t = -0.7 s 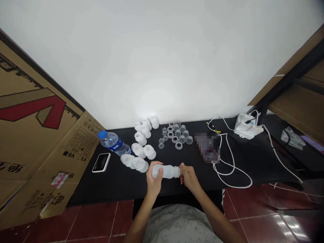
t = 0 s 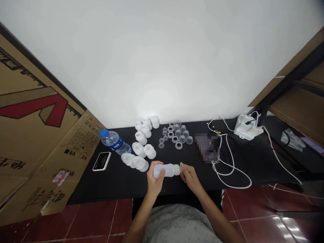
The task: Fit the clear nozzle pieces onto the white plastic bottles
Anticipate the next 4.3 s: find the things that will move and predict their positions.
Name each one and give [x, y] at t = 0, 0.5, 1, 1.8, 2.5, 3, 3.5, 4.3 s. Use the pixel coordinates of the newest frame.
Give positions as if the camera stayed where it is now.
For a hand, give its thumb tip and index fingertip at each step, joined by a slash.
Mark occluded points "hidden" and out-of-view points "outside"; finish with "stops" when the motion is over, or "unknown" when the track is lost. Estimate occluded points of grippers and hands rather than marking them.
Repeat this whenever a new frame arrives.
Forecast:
white plastic bottle: [164, 171] [164, 170] [164, 169] [170, 170] [171, 168] [174, 168] [169, 161] [152, 163]
clear nozzle with collar: [177, 170] [177, 169] [178, 168] [182, 164] [182, 163] [180, 162] [169, 158] [151, 161]
left hand: [163, 167]/[162, 165] [164, 167]/[162, 165] [164, 166]/[162, 164] [172, 171]/[171, 164] [172, 171]/[172, 164] [176, 172]/[173, 163] [180, 182]/[179, 183] [180, 180]/[178, 182]
right hand: [181, 164]/[184, 177] [180, 163]/[184, 175] [174, 173]/[173, 166] [190, 158]/[183, 157] [180, 166]/[179, 162] [177, 170]/[177, 161] [168, 164]/[170, 156] [161, 154]/[159, 148]

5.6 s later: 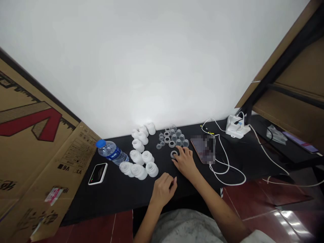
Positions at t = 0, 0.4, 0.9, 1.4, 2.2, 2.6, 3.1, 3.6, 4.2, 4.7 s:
translucent collar ring: [174, 155] [170, 167] [170, 166] [172, 167] [172, 167] [174, 169] [173, 168] [175, 170] stops
clear nozzle tip: hidden [181, 157] [178, 160] [174, 167] [174, 168] [173, 168] [173, 168] [173, 169] stops
left hand: [174, 178]/[174, 185] [170, 173]/[173, 166] [169, 174]/[172, 167] [171, 174]/[173, 172] [169, 173]/[172, 168] [170, 174]/[174, 171] [169, 172]/[172, 171] [168, 172]/[172, 171] stops
right hand: [174, 159]/[172, 157] [182, 159]/[183, 154] [179, 162]/[178, 159] [175, 169]/[173, 165] [174, 173]/[174, 162] [173, 174]/[173, 165] [175, 173]/[172, 165] [173, 175]/[173, 166] [173, 174]/[174, 166] [174, 176]/[173, 167]

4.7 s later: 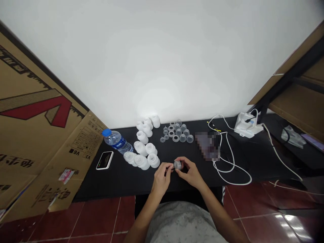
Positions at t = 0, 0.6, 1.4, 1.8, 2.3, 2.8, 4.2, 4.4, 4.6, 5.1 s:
left hand: [170, 167]/[173, 167] [173, 167]/[177, 163] [173, 166]/[174, 164] [173, 166]/[175, 166] [174, 166]/[175, 164] [173, 167]/[175, 165] [170, 165]/[172, 165] [169, 164]/[171, 163] [175, 168]/[174, 160] [178, 171]/[175, 167]

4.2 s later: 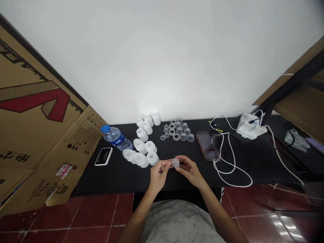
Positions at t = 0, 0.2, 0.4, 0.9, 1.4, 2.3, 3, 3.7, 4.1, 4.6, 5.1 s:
white plastic bottle: [156, 119] [156, 119] [156, 119] [156, 119] [156, 119] [173, 147] [174, 158] [171, 166] stops
translucent collar ring: [176, 163] [176, 163] [176, 163] [177, 166] [177, 167] [174, 163] [184, 168] [191, 162] [184, 162] [182, 160] [181, 161]
clear nozzle tip: [173, 163] [173, 163] [173, 163] [175, 166] [175, 168] [173, 164] [184, 167] [193, 161] [187, 160] stops
left hand: [169, 164]/[172, 164] [169, 163]/[171, 162] [174, 167]/[174, 159] [178, 170]/[175, 166] [179, 173]/[175, 169] [174, 169]/[173, 162] [173, 167]/[174, 160] [172, 167]/[170, 161] [173, 169]/[172, 162] [173, 168]/[171, 162] [171, 165]/[172, 163]
right hand: [177, 169]/[176, 159] [176, 170]/[176, 159] [176, 169]/[176, 159] [180, 165]/[174, 155] [159, 125]/[156, 124] [175, 169]/[176, 153] [183, 158]/[179, 167] [194, 151]/[186, 155] [187, 156]/[185, 157] [186, 159]/[186, 154] [185, 160]/[187, 155]

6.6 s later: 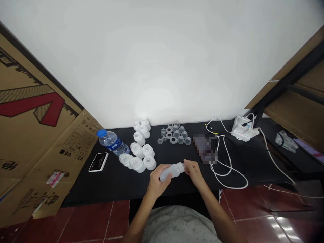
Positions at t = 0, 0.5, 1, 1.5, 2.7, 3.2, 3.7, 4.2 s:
white plastic bottle: [169, 173] [169, 172] [169, 171] [170, 170] [171, 171] [172, 171] [171, 168] [168, 166]
translucent collar ring: [181, 167] [180, 167] [180, 166] [181, 166] [179, 166] [180, 166] [174, 159] [171, 158]
clear nozzle tip: hidden hidden hidden hidden [182, 164] [184, 163] [177, 153] [173, 152]
clear plastic cap: [180, 140] [180, 140] [180, 140] [180, 140] [180, 140] [180, 140] [180, 140] [180, 154]
left hand: [170, 173]/[171, 167] [171, 173]/[171, 166] [171, 172]/[171, 165] [173, 174]/[172, 165] [173, 174]/[173, 165] [174, 176]/[174, 165] [170, 172]/[170, 158] [168, 169]/[165, 157]
right hand: [184, 160]/[190, 171] [184, 159]/[189, 170] [184, 161]/[187, 169] [185, 160]/[188, 168] [180, 164]/[178, 164] [182, 164]/[178, 161] [183, 144]/[180, 139] [178, 155]/[179, 153]

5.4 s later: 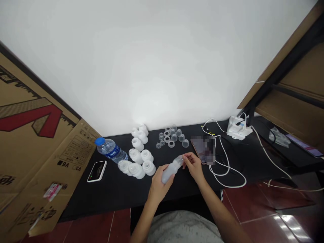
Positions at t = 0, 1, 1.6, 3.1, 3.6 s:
white plastic bottle: [149, 168] [149, 168] [149, 168] [163, 177] [165, 181]
clear nozzle with collar: [147, 166] [147, 166] [147, 166] [163, 174] [173, 170]
white plastic bottle: [170, 172] [170, 173] [172, 162] [161, 161] [161, 161]
translucent collar ring: [177, 164] [176, 165] [174, 158] [161, 158] [161, 158]
clear nozzle tip: [180, 161] [179, 162] [178, 155] [161, 156] [161, 156]
clear plastic cap: [181, 160] [180, 160] [179, 153] [161, 156] [161, 156]
clear plastic cap: [185, 143] [185, 143] [185, 143] [178, 160] [180, 160]
left hand: [171, 174]/[170, 166] [173, 177]/[171, 168] [170, 180]/[172, 178] [164, 181]/[160, 171] [167, 183]/[165, 170]
right hand: [183, 156]/[183, 158] [180, 161]/[180, 160] [170, 164]/[171, 155] [176, 162]/[176, 155] [181, 161]/[183, 157]

